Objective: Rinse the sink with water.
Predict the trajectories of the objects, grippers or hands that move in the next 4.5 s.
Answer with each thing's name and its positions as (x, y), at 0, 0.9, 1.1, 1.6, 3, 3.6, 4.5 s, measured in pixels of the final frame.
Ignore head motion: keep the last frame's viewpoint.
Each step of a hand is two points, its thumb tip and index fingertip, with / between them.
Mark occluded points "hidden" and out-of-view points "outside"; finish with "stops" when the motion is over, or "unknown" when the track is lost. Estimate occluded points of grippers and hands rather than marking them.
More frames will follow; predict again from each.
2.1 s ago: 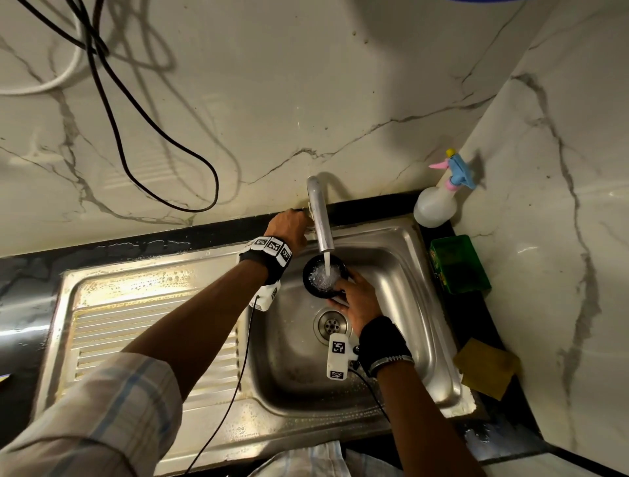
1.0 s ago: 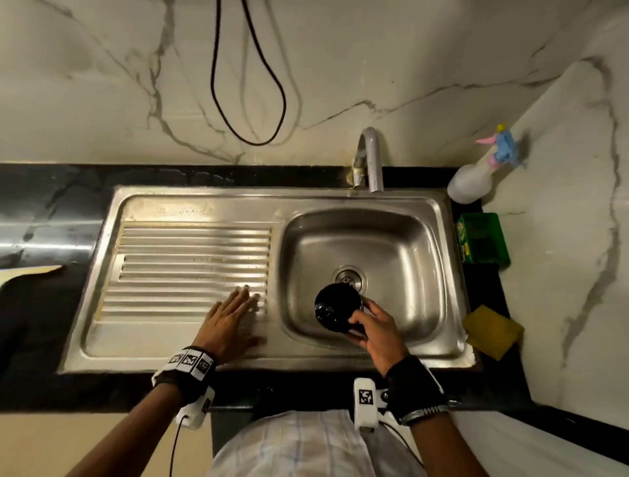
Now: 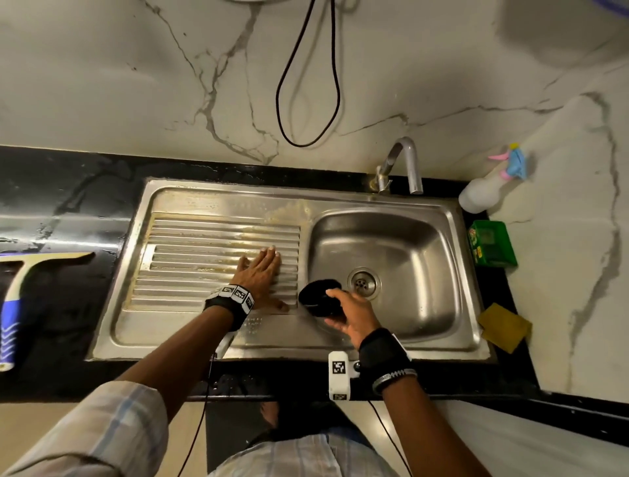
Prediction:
small black bowl: (320, 298) (373, 238) (386, 224) (391, 220) (395, 223) (392, 224) (373, 246)
left hand: (287, 304)/(279, 251) (347, 217)/(348, 196) (393, 186)/(394, 169) (381, 182)/(379, 183) (378, 184)/(379, 179) (377, 186)/(381, 183) (297, 287)/(298, 262)
right hand: (327, 292)/(330, 293) (378, 238)/(379, 240) (392, 233)/(397, 228) (397, 231)/(401, 226) (399, 235)/(405, 228) (396, 235)/(401, 228) (381, 261)/(386, 249)

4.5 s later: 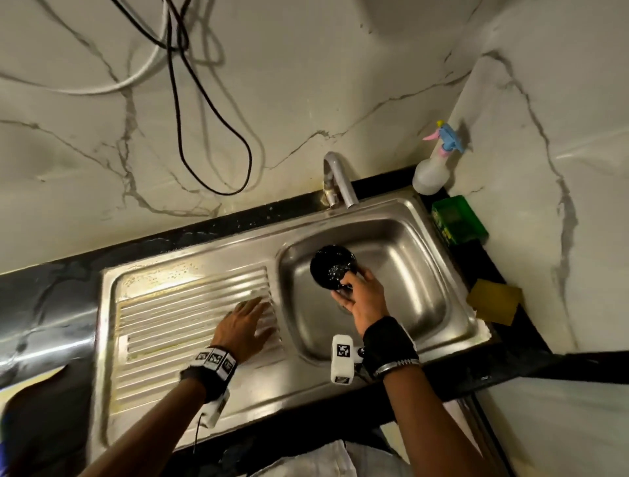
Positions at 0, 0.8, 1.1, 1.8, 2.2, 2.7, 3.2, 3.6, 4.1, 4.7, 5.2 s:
small black bowl: (333, 267) (296, 400) (319, 380) (380, 358) (401, 361) (410, 293) (361, 259) (352, 233) stops
left hand: (274, 332)/(269, 304) (275, 363)/(270, 318) (277, 360)/(271, 317) (280, 359)/(278, 298) (278, 354)/(281, 308) (299, 314)/(287, 307) (343, 218)/(337, 202) (332, 198)/(330, 202) (326, 203)/(324, 201) (327, 207)/(327, 199) (324, 201)/(325, 199)
right hand: (344, 280)/(347, 265) (299, 411)/(293, 411) (315, 400)/(330, 389) (381, 365)/(378, 367) (413, 361)/(399, 365) (419, 288)/(416, 297) (370, 265)/(371, 261) (360, 240)/(364, 235) (350, 244)/(358, 235) stops

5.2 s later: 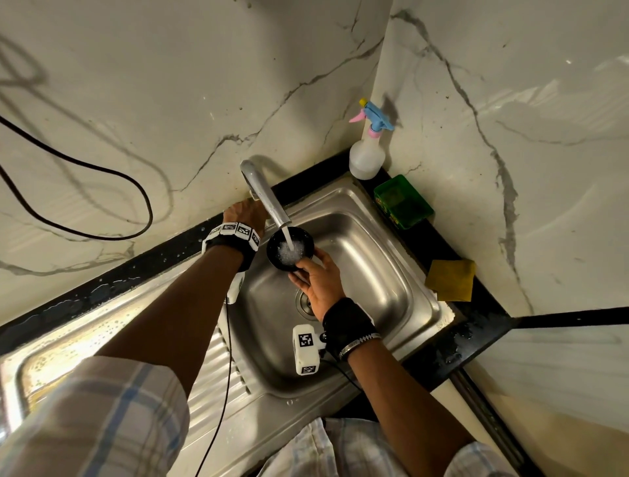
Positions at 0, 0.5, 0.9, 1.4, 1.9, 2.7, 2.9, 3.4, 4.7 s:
small black bowl: (290, 249) (291, 247) (290, 247) (291, 249) (355, 287) (415, 290) (411, 273) (373, 236) (251, 274)
left hand: (254, 217)/(256, 213) (260, 217)/(261, 212) (259, 221)/(268, 211) (262, 211)/(259, 203) (274, 374)/(235, 298) (248, 372)/(228, 296) (238, 367)/(228, 292) (238, 364)/(208, 290) (234, 366)/(212, 292)
right hand: (296, 262)/(305, 247) (298, 261)/(306, 246) (298, 259)/(306, 245) (300, 262)/(307, 246) (367, 303)/(367, 287) (425, 303)/(423, 296) (420, 285)/(416, 280) (378, 240)/(380, 235) (252, 287)/(256, 262)

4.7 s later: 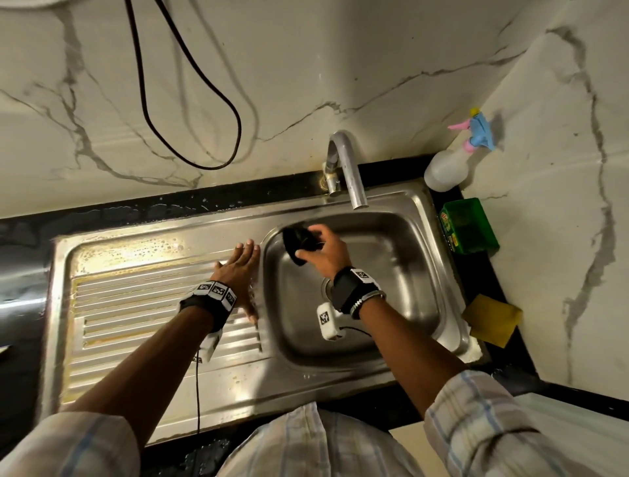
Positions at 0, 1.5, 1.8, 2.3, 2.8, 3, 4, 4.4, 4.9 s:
small black bowl: (300, 243) (340, 228) (341, 230) (346, 234) (346, 235) (346, 234) (346, 233) (343, 233) (299, 260)
left hand: (258, 322)/(257, 247) (322, 192)/(327, 192) (323, 194)/(327, 190) (328, 191)/(328, 187) (329, 192)/(329, 184) (328, 196)/(330, 176) (328, 192)/(328, 187) (331, 183)/(330, 177) (149, 308)/(152, 291)
right hand: (297, 255)/(307, 233) (351, 241)/(354, 232) (351, 245)/(354, 234) (354, 252)/(357, 239) (354, 253)/(357, 241) (353, 252)/(357, 241) (353, 250)/(358, 240) (352, 249)/(357, 238) (309, 277)/(315, 263)

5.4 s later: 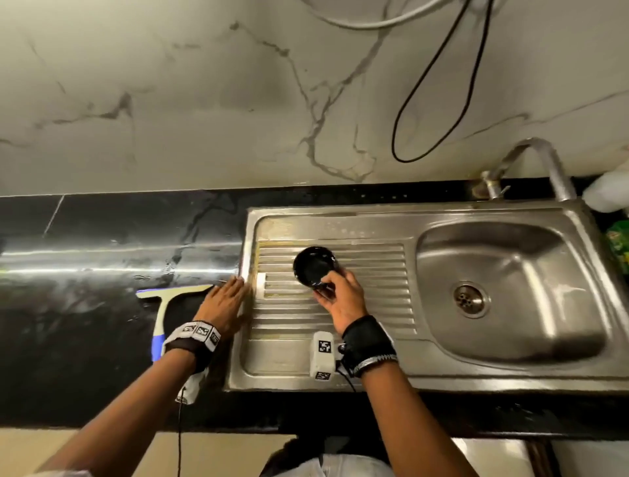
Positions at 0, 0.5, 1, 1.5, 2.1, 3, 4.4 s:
small black bowl: (316, 267) (263, 237) (256, 237) (365, 226) (524, 246) (527, 220) (525, 226)
metal tap handle: (495, 189) (495, 189) (495, 189) (495, 189) (495, 189) (503, 186) (520, 183)
left hand: (247, 319)/(245, 285) (244, 321)/(249, 285) (247, 330)/(257, 292) (317, 299)/(317, 271) (485, 237)/(486, 217) (500, 188)/(501, 191) (504, 185)/(505, 186)
right hand: (323, 280)/(327, 268) (265, 243)/(264, 248) (260, 242)/(262, 244) (380, 228)/(358, 237) (534, 255)/(531, 249) (535, 235)/(540, 224) (533, 242)/(535, 231)

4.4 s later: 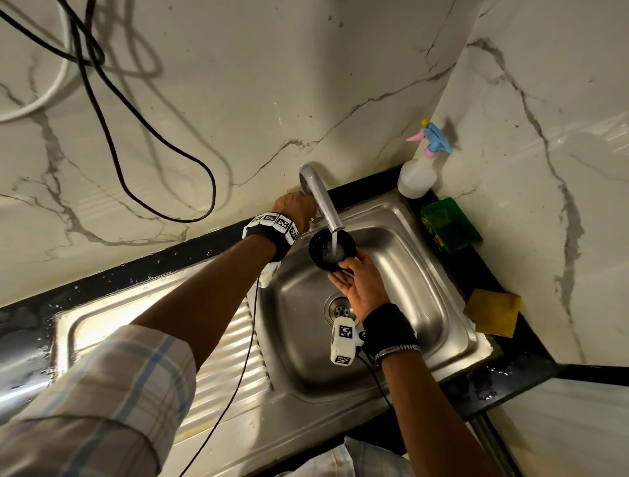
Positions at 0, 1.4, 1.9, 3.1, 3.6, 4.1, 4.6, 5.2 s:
small black bowl: (332, 249) (334, 253) (333, 254) (39, 429) (68, 403) (67, 419) (245, 347) (343, 272)
left hand: (303, 213)/(307, 212) (303, 215)/(306, 214) (312, 210)/(310, 209) (41, 464)/(40, 434) (45, 476)/(53, 442) (79, 473)/(84, 432) (199, 386)/(196, 354) (315, 243)/(314, 217)
right hand: (340, 265)/(346, 249) (343, 268)/(348, 251) (342, 269)/(347, 252) (50, 444)/(60, 425) (62, 425)/(91, 399) (71, 425)/(70, 426) (252, 347)/(249, 355) (352, 285)/(356, 270)

